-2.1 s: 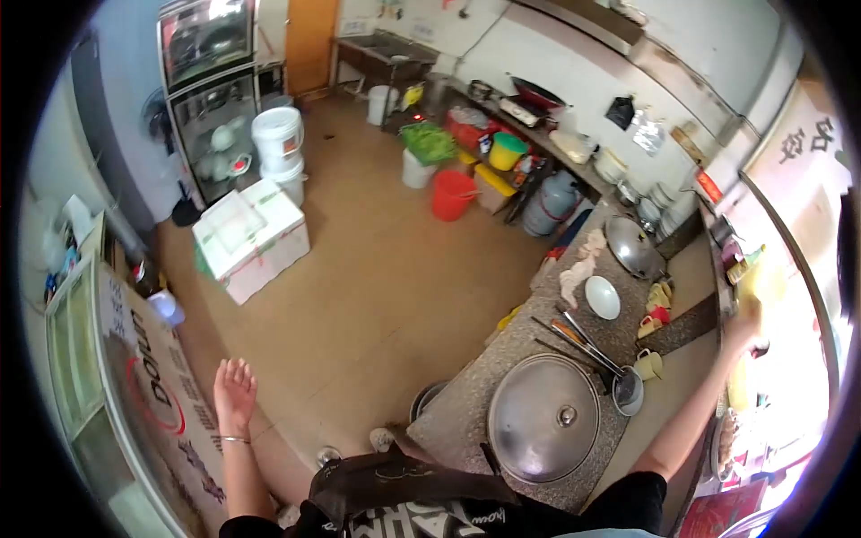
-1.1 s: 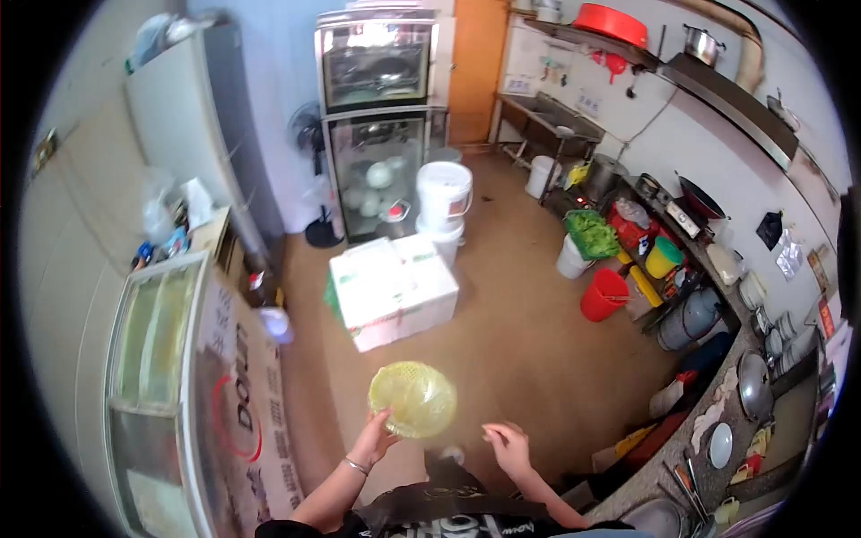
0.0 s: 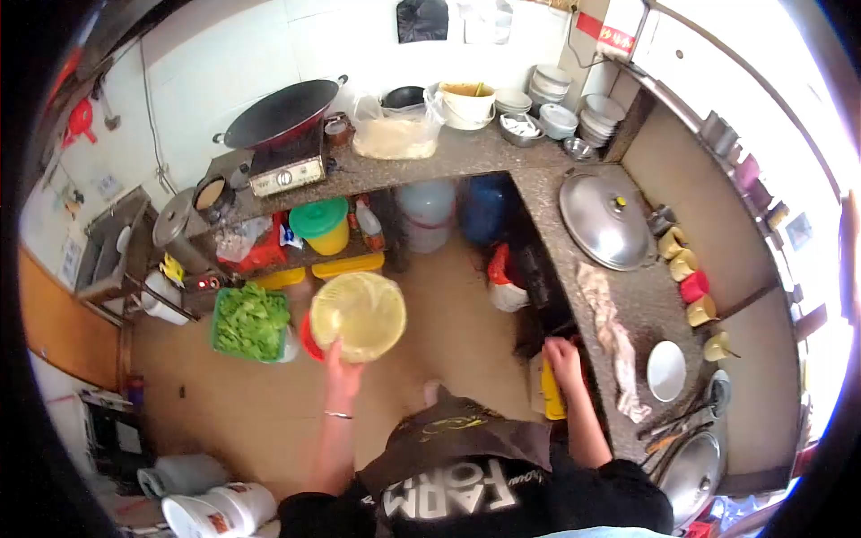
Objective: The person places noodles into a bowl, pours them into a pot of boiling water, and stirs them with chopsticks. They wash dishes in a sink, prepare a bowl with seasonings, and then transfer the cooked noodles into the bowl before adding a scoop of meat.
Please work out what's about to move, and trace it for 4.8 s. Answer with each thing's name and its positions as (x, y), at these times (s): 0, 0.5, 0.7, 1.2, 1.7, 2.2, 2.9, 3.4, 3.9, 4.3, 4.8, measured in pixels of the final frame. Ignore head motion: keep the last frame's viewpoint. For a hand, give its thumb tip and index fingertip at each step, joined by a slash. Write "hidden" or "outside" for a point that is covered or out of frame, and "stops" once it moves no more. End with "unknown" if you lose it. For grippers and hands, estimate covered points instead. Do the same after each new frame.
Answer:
yellow plastic colander bowl: (358, 316) (336, 199) (352, 158) (361, 153) (373, 145) (378, 147) (359, 158) (360, 156) (359, 163) (354, 164) (363, 149)
plastic bag of noodles: (396, 130) (396, 130) (397, 131) (400, 134) (395, 120) (387, 102) (397, 124) (388, 108) (402, 136) (398, 125) (383, 103)
bundle of pale noodles: hidden hidden hidden hidden (406, 108) (374, 148) (355, 158) (358, 155) (356, 163) (351, 164) (360, 149)
left hand: (337, 343)/(339, 328) (321, 213)/(322, 210) (336, 163)/(334, 166) (346, 154)/(345, 161) (359, 146)/(358, 152) (357, 149)/(363, 154) (339, 159)/(343, 166) (339, 156)/(344, 164) (338, 164)/(341, 171) (334, 166)/(338, 171) (344, 150)/(348, 156)
right hand: (549, 343)/(545, 343) (402, 108)/(401, 109) (396, 116)/(397, 118) (411, 121)/(408, 113) (415, 104)/(414, 98) (393, 106)/(391, 104) (388, 126)/(389, 125) (388, 97)/(390, 100) (381, 139)/(381, 135) (390, 136)/(393, 138) (394, 82)/(392, 85)

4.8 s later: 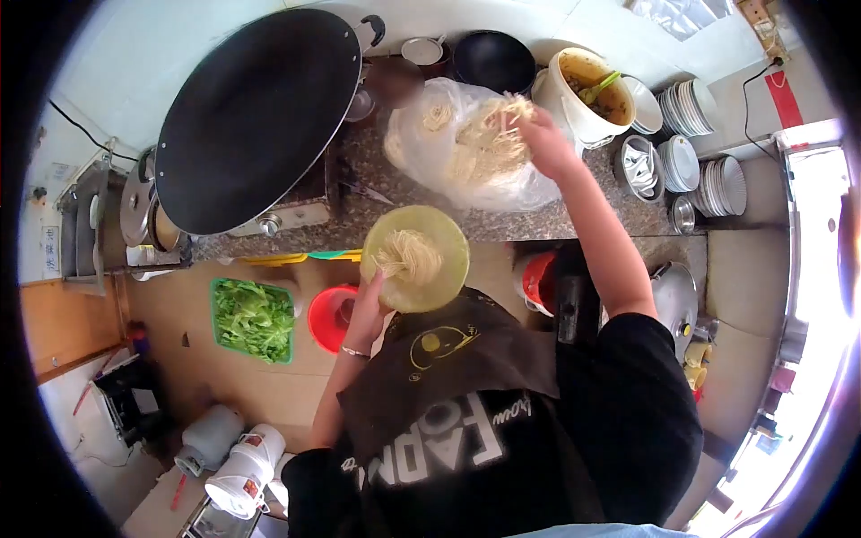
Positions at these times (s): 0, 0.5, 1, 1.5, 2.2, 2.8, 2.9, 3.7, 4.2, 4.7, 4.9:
yellow plastic colander bowl: (414, 258) (447, 249) (405, 272) (437, 260) (584, 447) (572, 518) (576, 522) outside outside outside outside
bundle of pale noodles: (409, 256) (446, 249) (398, 273) (429, 253) (546, 389) (560, 464) (562, 472) outside outside (598, 510) (598, 510)
large steel pot lid: hidden hidden hidden hidden (602, 518) (602, 518) (602, 518) (603, 519) (623, 525) (635, 494) (630, 487)
left hand: (379, 270)/(384, 257) (404, 257)/(412, 246) (365, 283)/(373, 271) (400, 267)/(406, 253) (591, 449)/(595, 438) (593, 523)/(587, 520) (595, 526)/(589, 523) outside/(612, 537) outside (650, 519)/(657, 515) (649, 513)/(657, 508)
right hand: (509, 119)/(498, 116) (481, 230)/(472, 205) (457, 176)/(457, 169) (558, 144)/(556, 134) (617, 481)/(612, 459) outside outside outside outside outside outside

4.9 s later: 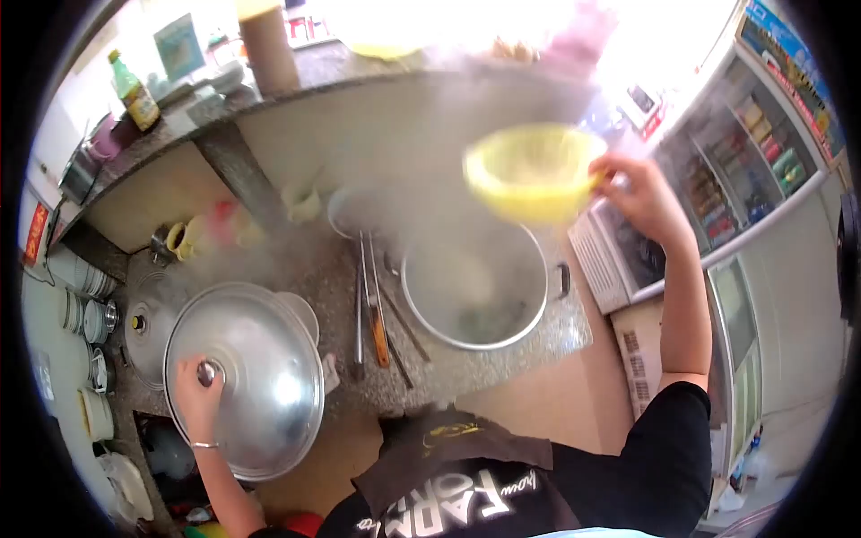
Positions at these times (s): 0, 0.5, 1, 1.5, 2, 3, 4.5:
yellow plastic colander bowl: (534, 172) (396, 41) stops
large steel pot lid: (243, 381) (233, 383) (271, 338) (308, 333) (276, 351) (224, 408) (238, 405)
long dark chopstick: (406, 327) (406, 327) (406, 327) (406, 327) (406, 327) (405, 336) (474, 312)
left hand: (216, 377)/(203, 360) (197, 392)/(182, 377) (252, 334)/(243, 317) (328, 314)/(318, 299) (270, 346)/(258, 333) (195, 415)/(174, 406) (206, 409)/(184, 401)
right hand: (595, 190)/(594, 176) (427, 34)/(440, 30) (599, 378)/(592, 375) (472, 356)/(471, 355) (470, 367)/(470, 367) (421, 362)/(426, 354) (508, 325)/(508, 326)

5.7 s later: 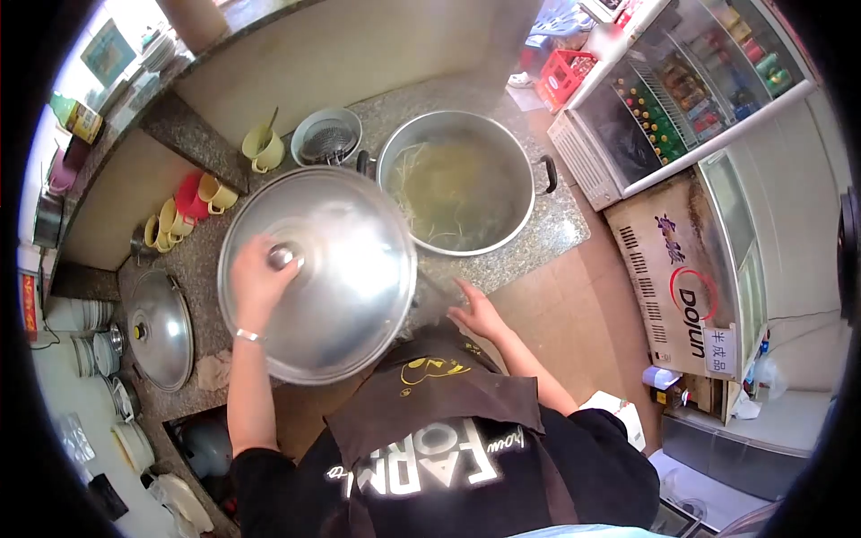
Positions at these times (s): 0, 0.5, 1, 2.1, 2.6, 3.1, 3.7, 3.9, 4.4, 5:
large steel pot lid: (318, 274) (468, 170) (462, 170) hidden hidden hidden hidden hidden hidden hidden
left hand: (294, 263)/(271, 242) (480, 156)/(474, 141) (473, 175)/(459, 149) outside outside outside outside outside outside outside
right hand: (457, 309)/(462, 280) (566, 327)/(574, 318) (553, 304)/(555, 294) (402, 487)/(402, 479) outside outside outside outside outside outside

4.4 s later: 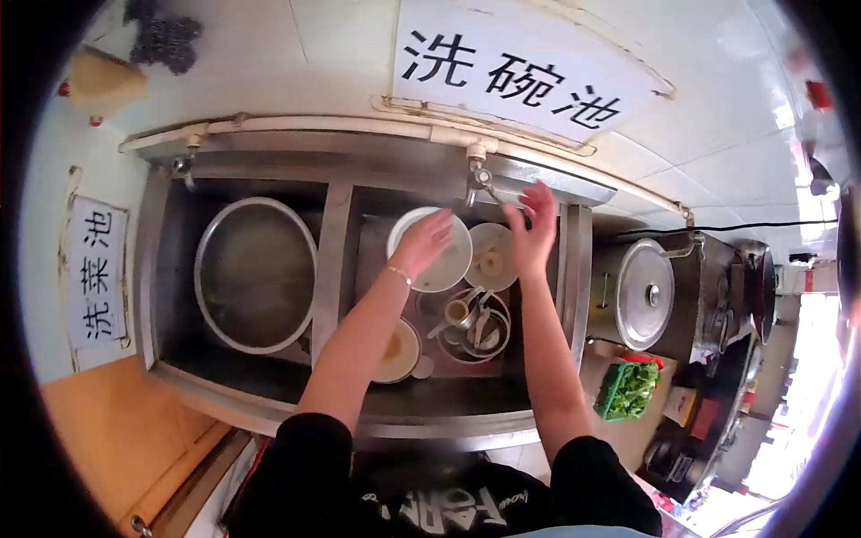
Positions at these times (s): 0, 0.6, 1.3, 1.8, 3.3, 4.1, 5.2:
left hand: (434, 217)/(446, 213) (467, 220)/(468, 222) (456, 218)/(463, 221) (452, 216)/(458, 214) (435, 371)/(424, 346) (555, 485)/(542, 472) (709, 449)/(710, 438)
right hand: (509, 207)/(532, 186) (479, 220)/(477, 216) (456, 203)/(456, 205) (458, 193)/(452, 192) (514, 387)/(515, 376) (685, 512)/(686, 493) (610, 531)/(604, 533)

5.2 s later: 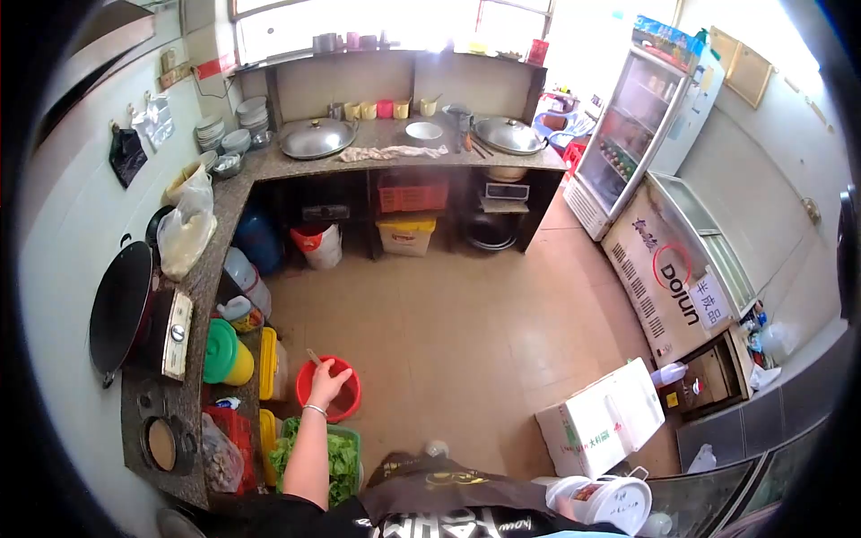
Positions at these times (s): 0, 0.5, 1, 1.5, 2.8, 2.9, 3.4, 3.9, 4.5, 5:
stained pinkish-white rag: (394, 153) (394, 153) (394, 153) (378, 144) (351, 122) stops
clear flat plastic bag: (156, 121) (156, 121) (156, 121) (156, 121) (156, 121) (156, 121) (159, 119) (204, 114) (331, 102) (345, 115)
left hand: (347, 372)/(331, 362) (298, 247)/(291, 253) (348, 163)/(341, 166) (393, 137)/(397, 131) (289, 128)/(285, 129) (250, 129)/(247, 130) (164, 119)/(162, 117) (225, 103)/(224, 103) (330, 86)/(333, 87) (331, 103)/(333, 104)
right hand: (551, 490)/(557, 487) (441, 224)/(448, 226) (430, 143)/(443, 143) (402, 139)/(404, 136) (411, 152)/(414, 153) (389, 144)/(393, 143) (328, 134)/(331, 133) (310, 126)/(312, 128) (348, 104)/(341, 110) (365, 109)/(362, 112)

